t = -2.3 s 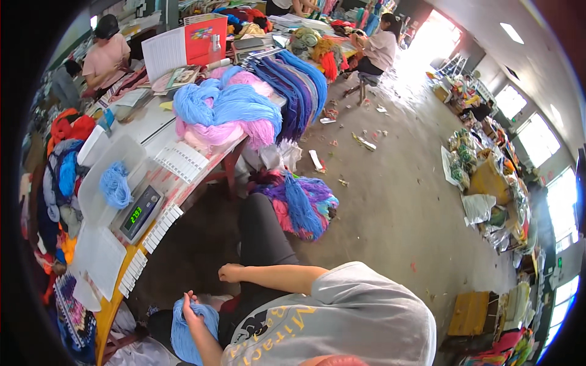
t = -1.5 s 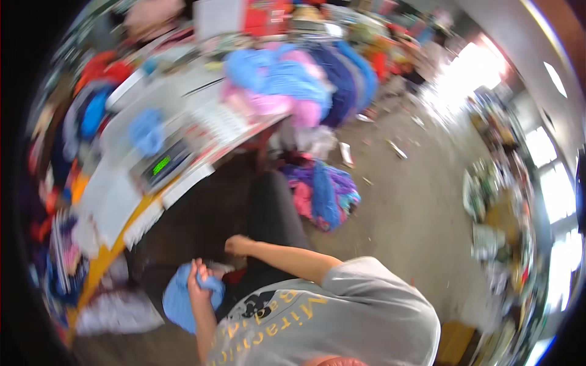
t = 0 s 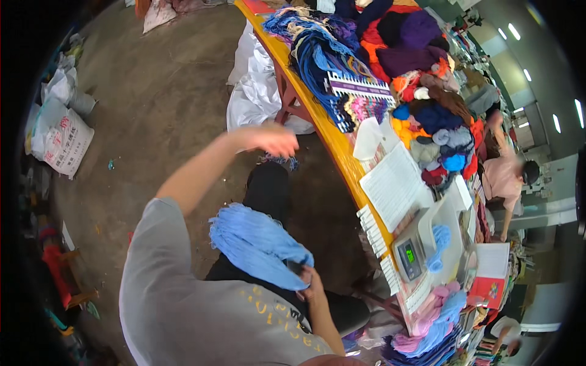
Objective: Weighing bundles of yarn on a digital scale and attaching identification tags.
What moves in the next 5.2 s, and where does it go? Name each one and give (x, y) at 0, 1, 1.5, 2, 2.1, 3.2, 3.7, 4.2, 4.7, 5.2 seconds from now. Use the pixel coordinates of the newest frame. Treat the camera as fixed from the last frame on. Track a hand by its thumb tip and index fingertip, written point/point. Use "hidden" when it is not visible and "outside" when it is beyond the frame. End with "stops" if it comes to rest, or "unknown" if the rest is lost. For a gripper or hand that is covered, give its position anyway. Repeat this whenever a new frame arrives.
large light blue yarn hank: (260, 245) (243, 237) (241, 234) (264, 240) (264, 236) (311, 267) stops
red fold-out color swatch book: (259, 5) (264, 4) (263, 3) outside outside (478, 280) (490, 284) (493, 306) (504, 312) (487, 322)
left hand: (285, 146)/(293, 148) (254, 4)/(255, 5) outside outside outside (345, 172)/(370, 176) (384, 181)/(390, 157) (492, 270)/(523, 249) (564, 266)/(570, 253) (558, 276)/(560, 274)
right hand: (305, 265)/(308, 271) (320, 252)/(317, 256) (322, 246)/(320, 249) (316, 251)/(315, 252) (313, 255)/(312, 255) (426, 300)/(441, 270) (463, 324)/(468, 321) (455, 336)/(459, 336) (460, 356)/outside outside

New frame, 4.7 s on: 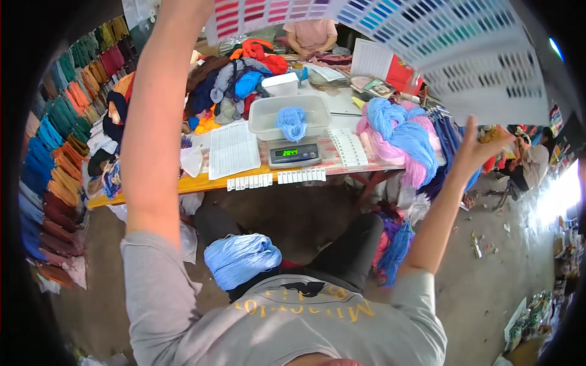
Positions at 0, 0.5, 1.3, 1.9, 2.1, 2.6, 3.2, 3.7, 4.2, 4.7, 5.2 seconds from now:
red fold-out color swatch book: (403, 32) (430, 63) (390, 54) (396, 57) (397, 60) (389, 68) (379, 65) (374, 60) (385, 98) stops
left hand: outside outside (260, 15)/(259, 11) (292, 31)/(293, 28) (291, 33)/(292, 30) (278, 56)/(280, 52) (261, 63)/(260, 59) (262, 67)/(258, 64) (232, 76)/(232, 71) (210, 222)/(219, 221) (278, 276)/(278, 270)
right hand: (469, 116)/(512, 136) (497, 169)/(514, 176) (439, 163)/(442, 162) (429, 170)/(429, 168) (428, 173)/(428, 170) (433, 175)/(434, 174) (432, 172)/(431, 174) (430, 175)/(436, 172) (432, 205)/(440, 194) (300, 256)/(294, 271) (301, 249)/(296, 251)

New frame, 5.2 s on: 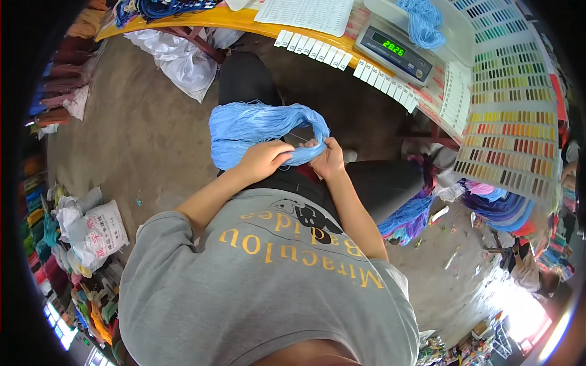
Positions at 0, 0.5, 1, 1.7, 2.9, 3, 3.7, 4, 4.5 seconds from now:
large light blue yarn hank: (266, 130) (271, 132) (275, 135) (274, 130) (269, 141) (269, 141) (276, 141) (269, 145) (263, 139)
left hand: (290, 157)/(292, 150) (289, 142)/(290, 145) (275, 117)/(288, 125) (288, 156)/(286, 154) (217, 114)/(226, 120) (212, 111)/(223, 117) (265, 125)/(283, 100) (304, 120)/(319, 109) (297, 148)/(330, 139)
right hand: (324, 138)/(319, 138) (339, 144)/(330, 143) (344, 147)/(326, 139) (351, 149)/(338, 151) (332, 155)/(310, 144) (332, 155)/(311, 145) (335, 151)/(321, 139) (326, 169)/(306, 147) (289, 177)/(288, 172)

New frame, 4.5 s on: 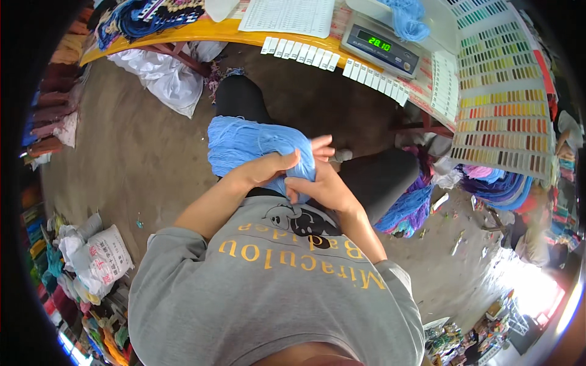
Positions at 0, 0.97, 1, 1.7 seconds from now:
large light blue yarn hank: (260, 149) (244, 133) (245, 132) (250, 139)
small white numbered tag: (403, 97) (401, 104) (390, 108) (328, 121)
left hand: (297, 154)/(326, 141) (295, 128)/(305, 125) (300, 127)/(311, 121) (305, 134)/(323, 125)
right hand: (290, 184)/(288, 179) (400, 113)/(396, 109) (393, 115)/(388, 111) (314, 150)/(312, 142)

